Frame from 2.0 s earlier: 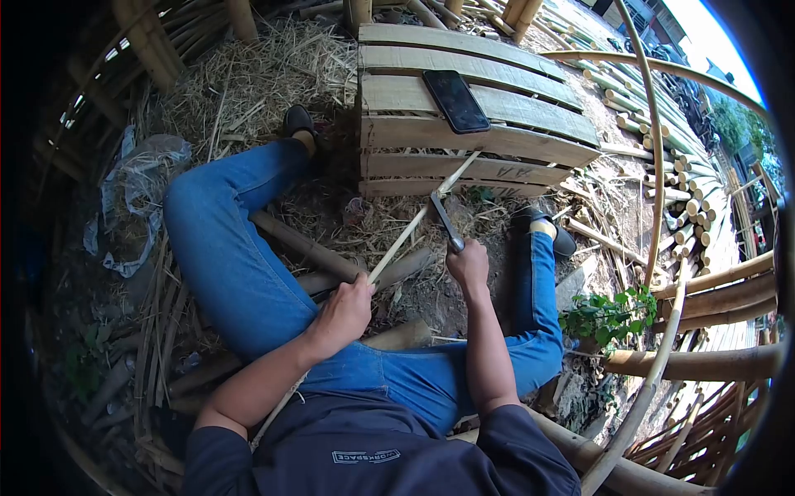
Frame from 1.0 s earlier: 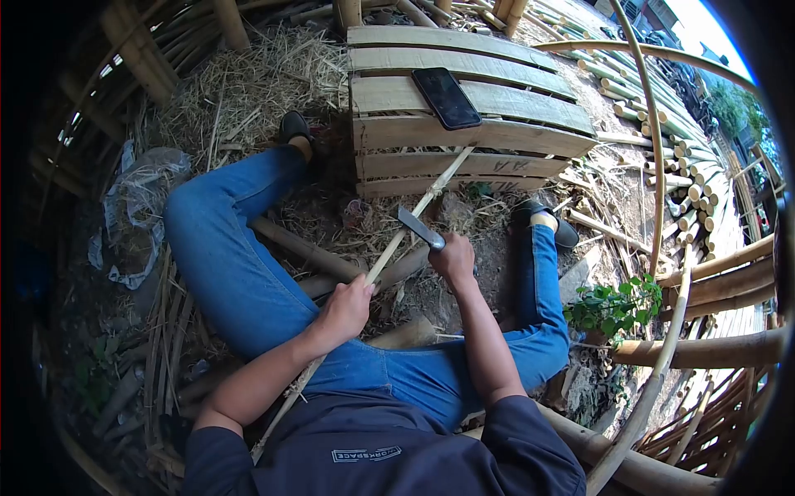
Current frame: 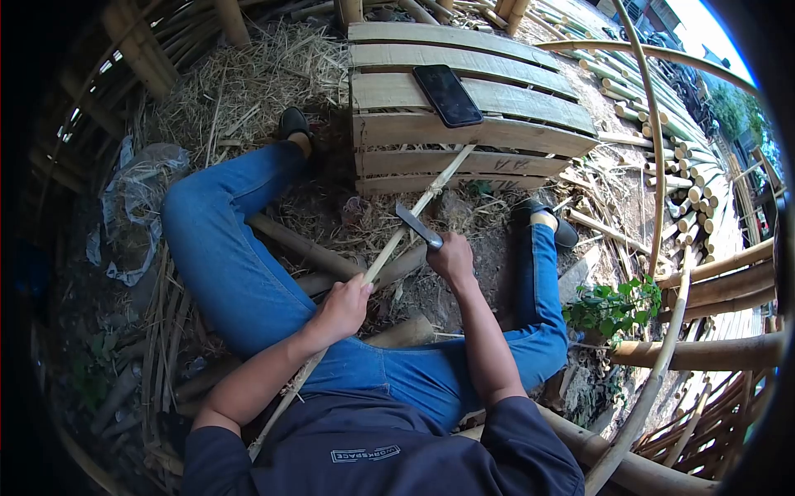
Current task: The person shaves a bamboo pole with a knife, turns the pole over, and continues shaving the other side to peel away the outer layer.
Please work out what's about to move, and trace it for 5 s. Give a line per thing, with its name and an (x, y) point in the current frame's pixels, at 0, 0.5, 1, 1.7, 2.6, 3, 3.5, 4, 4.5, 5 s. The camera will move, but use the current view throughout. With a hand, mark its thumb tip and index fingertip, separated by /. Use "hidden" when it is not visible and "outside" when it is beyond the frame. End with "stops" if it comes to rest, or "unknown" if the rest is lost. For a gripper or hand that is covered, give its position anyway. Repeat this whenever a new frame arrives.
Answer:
metal knife: (425, 232) (443, 220) (423, 230) (434, 220) (438, 218) (440, 216) (429, 223) (428, 230) (446, 216) (434, 228)
right hand: (435, 246)/(436, 246) (452, 239)/(454, 239) (435, 246)/(436, 246) (447, 237)/(448, 234) (446, 239)/(447, 238) (448, 237)/(450, 235) (443, 242)/(445, 243) (441, 243)/(445, 239) (454, 240)/(460, 238) (448, 244)/(452, 242)

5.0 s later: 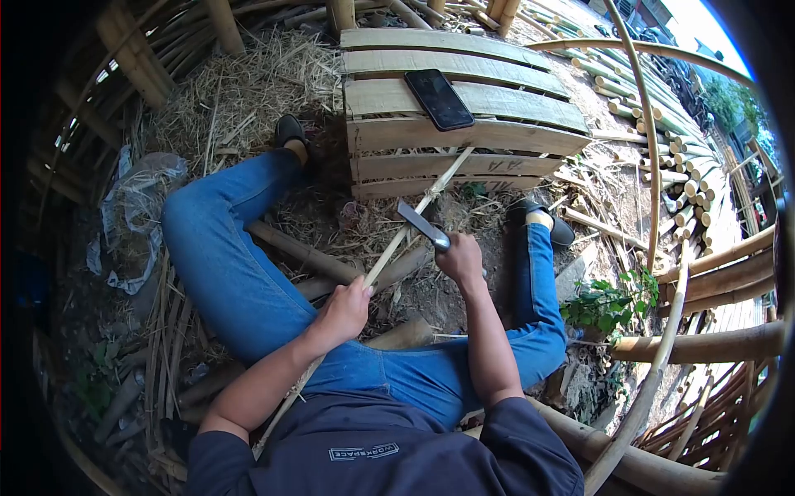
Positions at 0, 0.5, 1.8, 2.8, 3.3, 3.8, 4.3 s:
long pale bamboo strip: (370, 277) (371, 276) (376, 279) (350, 284) (351, 275) (355, 280) (357, 280)
metal knife: (430, 231) (437, 221) (440, 227) (416, 230) (392, 250) (395, 252) (425, 227)
left hand: (370, 287)/(362, 289) (370, 286)/(363, 288) (377, 285)/(371, 300) (351, 281)/(358, 291) (353, 275)/(354, 294) (356, 286)/(351, 295) (358, 291)/(351, 298)
right hand: (444, 245)/(447, 244) (444, 243)/(446, 243) (444, 242)/(454, 248) (424, 257)/(432, 240) (399, 269)/(413, 265) (412, 264)/(412, 262) (436, 244)/(441, 245)

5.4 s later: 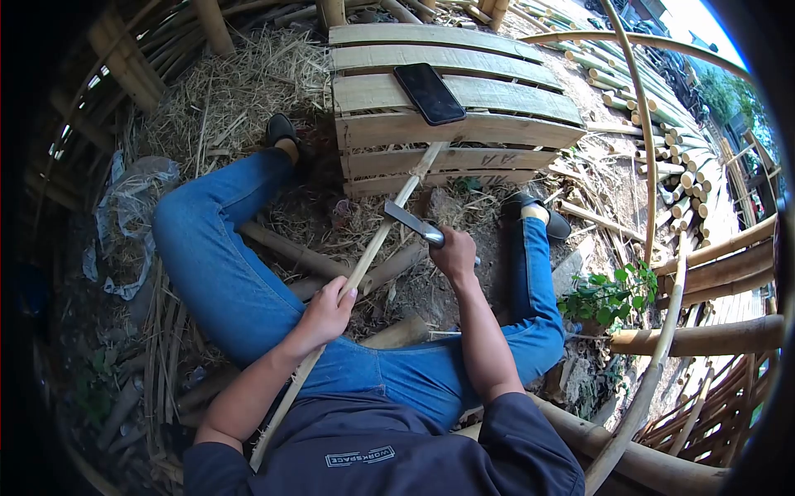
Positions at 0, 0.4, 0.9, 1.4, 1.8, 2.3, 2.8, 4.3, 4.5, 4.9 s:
metal knife: (420, 227) (414, 224) (429, 217) (396, 251) (402, 240) (429, 222) (406, 241) (433, 220) (415, 241) (436, 217)
right hand: (434, 239)/(438, 237) (428, 240)/(428, 237) (437, 233)/(441, 232) (418, 257)/(417, 255) (423, 249)/(422, 246) (434, 239)/(442, 240) (426, 255)/(426, 251) (436, 240)/(446, 243) (433, 253)/(436, 250) (449, 242)/(452, 240)

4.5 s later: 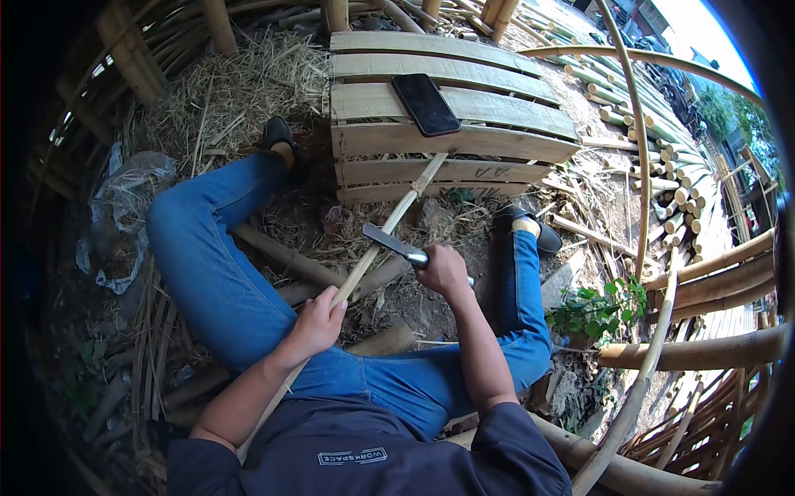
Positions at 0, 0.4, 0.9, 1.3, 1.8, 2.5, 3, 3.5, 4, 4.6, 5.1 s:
metal knife: (405, 250) (427, 228) (402, 248) (430, 221) (392, 256) (426, 232) (426, 233) (386, 272) (421, 237) (386, 266) (418, 234)
right hand: (423, 263)/(425, 260) (439, 252)/(441, 251) (417, 261)/(420, 258) (439, 243)/(447, 241) (391, 271)/(401, 271) (436, 254)/(440, 255) (408, 254)/(429, 266) (400, 277)/(401, 273) (431, 255)/(433, 256) (400, 276)/(400, 274) (426, 250)/(429, 252)

